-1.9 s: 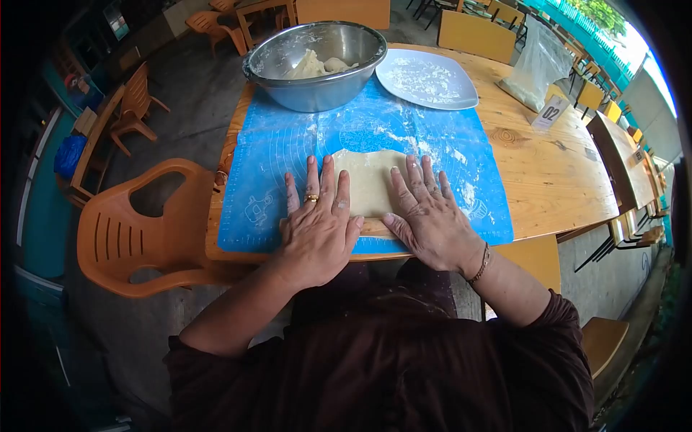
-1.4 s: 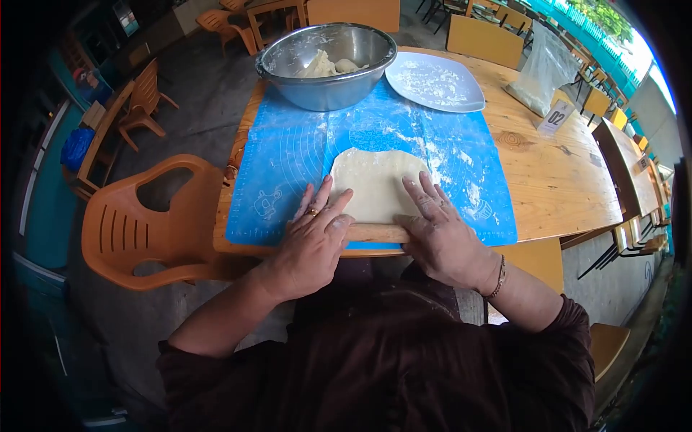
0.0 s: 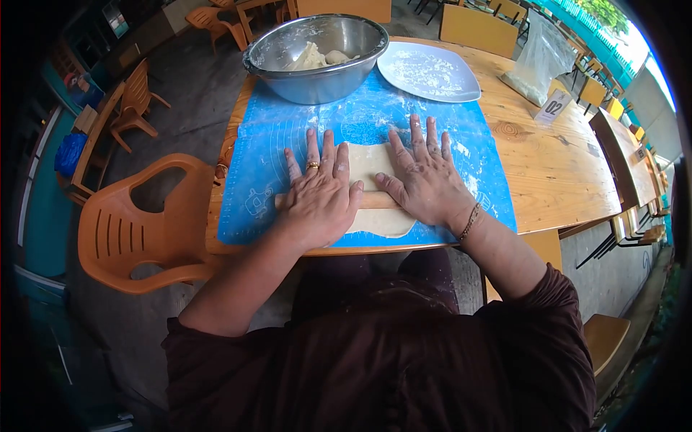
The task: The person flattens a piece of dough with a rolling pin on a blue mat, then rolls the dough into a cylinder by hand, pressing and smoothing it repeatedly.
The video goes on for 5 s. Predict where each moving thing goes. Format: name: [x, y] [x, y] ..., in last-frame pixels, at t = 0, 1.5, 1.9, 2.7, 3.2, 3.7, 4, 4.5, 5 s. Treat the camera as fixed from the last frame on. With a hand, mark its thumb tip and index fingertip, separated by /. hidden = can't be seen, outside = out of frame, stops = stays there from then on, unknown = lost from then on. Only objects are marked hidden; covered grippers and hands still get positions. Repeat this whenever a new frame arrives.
wooden rolling pin: [368, 200] [399, 110] [385, 117] [377, 109] [397, 187] [401, 173] [407, 167] [417, 154] [408, 150]
flattened sheet of dough: [371, 188] [374, 191] [374, 190] [390, 186] [399, 184] [390, 189] [391, 185] [392, 184] [394, 178]
left hand: [356, 185]/[336, 144] [350, 163]/[337, 144] [356, 161]/[344, 146] [331, 182]/[316, 171] [390, 163]/[383, 122] [407, 135]/[389, 108] [414, 132]/[398, 103] [416, 109]/[409, 102] [379, 131]/[372, 126]
right hand: [381, 174]/[397, 131] [425, 160]/[428, 156] [407, 164]/[415, 156] [415, 141]/[427, 133] [427, 212]/[429, 189] [431, 182]/[432, 158] [435, 165]/[436, 133] [449, 143]/[455, 108] [445, 173]/[452, 157]

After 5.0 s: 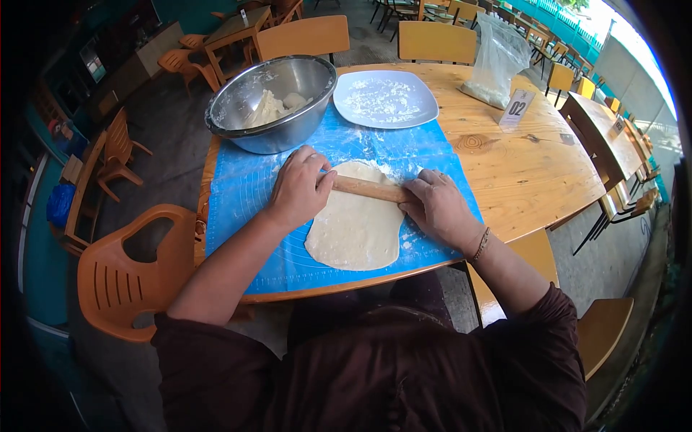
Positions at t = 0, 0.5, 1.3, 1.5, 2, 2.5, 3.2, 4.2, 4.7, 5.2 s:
wooden rolling pin: [365, 188] [376, 161] [411, 94] [365, 99] [338, 197] [342, 211] [349, 184] [357, 167] [356, 180] [348, 215]
left hand: [335, 173]/[328, 170] [350, 179]/[343, 154] [329, 194]/[323, 183] [319, 188]/[313, 176] [286, 192]/[279, 185] [315, 194]/[293, 164] [304, 152]/[297, 156] [336, 122]/[334, 121] [329, 188]/[324, 171] [336, 215]/[336, 182]
right hand: [405, 204]/[410, 186] [398, 194]/[413, 193] [405, 190]/[419, 183] [380, 171]/[388, 167] [395, 214]/[385, 189] [372, 209]/[373, 175] [380, 162]/[388, 122] [405, 129]/[409, 93] [405, 186]/[397, 172] [396, 246]/[394, 219]

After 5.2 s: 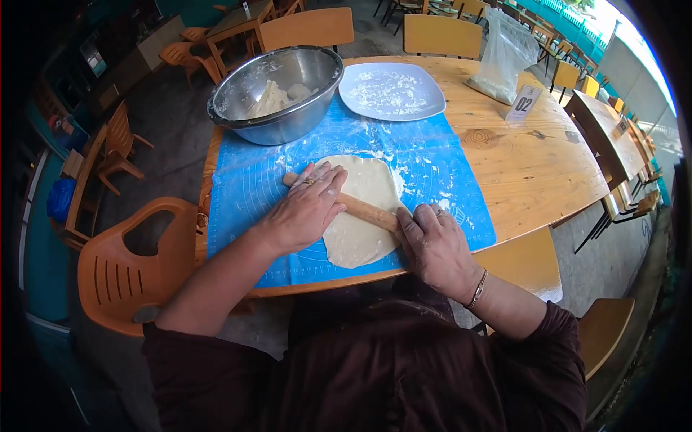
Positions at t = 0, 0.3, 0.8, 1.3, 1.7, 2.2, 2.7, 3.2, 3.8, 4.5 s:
wooden rolling pin: [355, 207] [365, 191] [378, 170] [385, 164] [425, 127] [437, 149] [387, 175] [348, 185] [366, 196] [347, 223]
left hand: [342, 208]/[342, 174] [363, 176]/[352, 144] [373, 142]/[362, 125] [376, 120]/[370, 111] [329, 148]/[321, 134] [332, 167]/[323, 159] [319, 239]/[312, 205] [324, 198]/[320, 169] [357, 173]/[348, 153] [337, 236]/[330, 195]
right hand: [403, 240]/[402, 213] [407, 207]/[417, 179] [422, 165]/[424, 140] [426, 154]/[431, 149] [451, 159]/[453, 154] [470, 166]/[469, 155] [427, 189]/[425, 174] [385, 198]/[376, 177] [385, 151]/[396, 150] [365, 217]/[382, 172]

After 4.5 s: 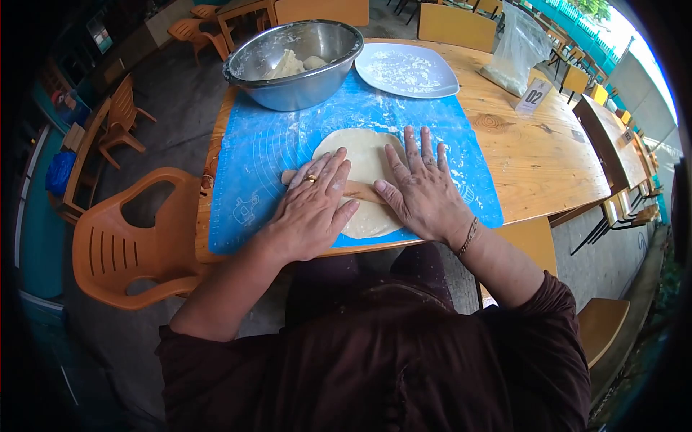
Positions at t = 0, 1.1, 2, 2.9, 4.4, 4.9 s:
wooden rolling pin: [359, 190] [343, 197] [354, 193] [430, 152] [334, 136] [340, 137]
left hand: [349, 202]/[344, 161] [312, 211]/[323, 179] [329, 204]/[317, 161] [335, 219]/[332, 182] [301, 131]/[278, 129] [318, 137]/[302, 125]
right hand: [378, 184]/[396, 143] [404, 203]/[397, 185] [370, 151]/[384, 118] [464, 174]/[463, 153] [339, 107]/[355, 74] [359, 147]/[356, 133]

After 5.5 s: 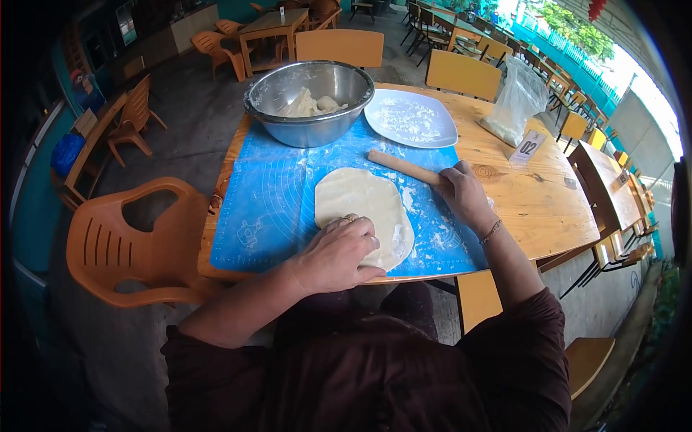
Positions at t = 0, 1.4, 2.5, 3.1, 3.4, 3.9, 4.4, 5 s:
left hand: [378, 275]/[375, 247] [376, 281]/[374, 264] [358, 271]/[357, 264] [354, 275]/[369, 264] [360, 277]/[367, 263] [353, 275]/[364, 262] [348, 276]/[355, 265] [352, 277]/[352, 267]
right hand: [439, 185]/[442, 179] [396, 264]/[395, 256] [396, 265]/[397, 256] [396, 267]/[389, 258] [388, 274]/[381, 257] [384, 270]/[381, 256] [384, 271]/[385, 258] [384, 264]/[386, 254]

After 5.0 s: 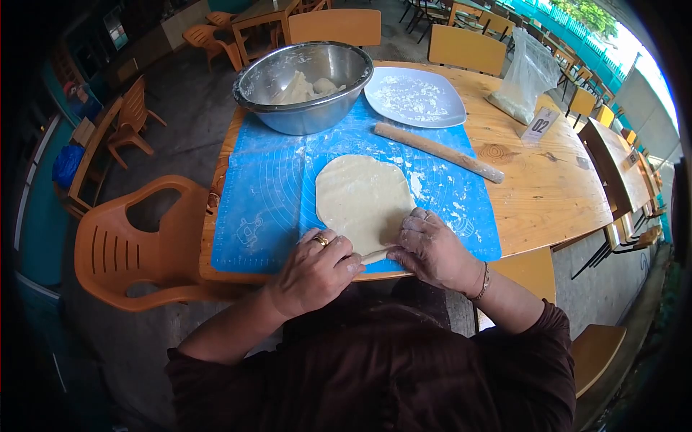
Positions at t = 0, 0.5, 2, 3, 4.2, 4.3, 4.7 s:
left hand: [358, 273]/[358, 262] [358, 265]/[357, 257] [350, 262]/[354, 247] [354, 261]/[350, 252] [363, 261]/[359, 248] [368, 260]/[364, 248] [365, 265]/[363, 253]
right hand: [393, 257]/[395, 246] [392, 254]/[398, 245] [413, 249]/[415, 238] [423, 243]/[422, 228] [391, 258]/[390, 237] [385, 257]/[382, 238] [389, 259]/[385, 242]

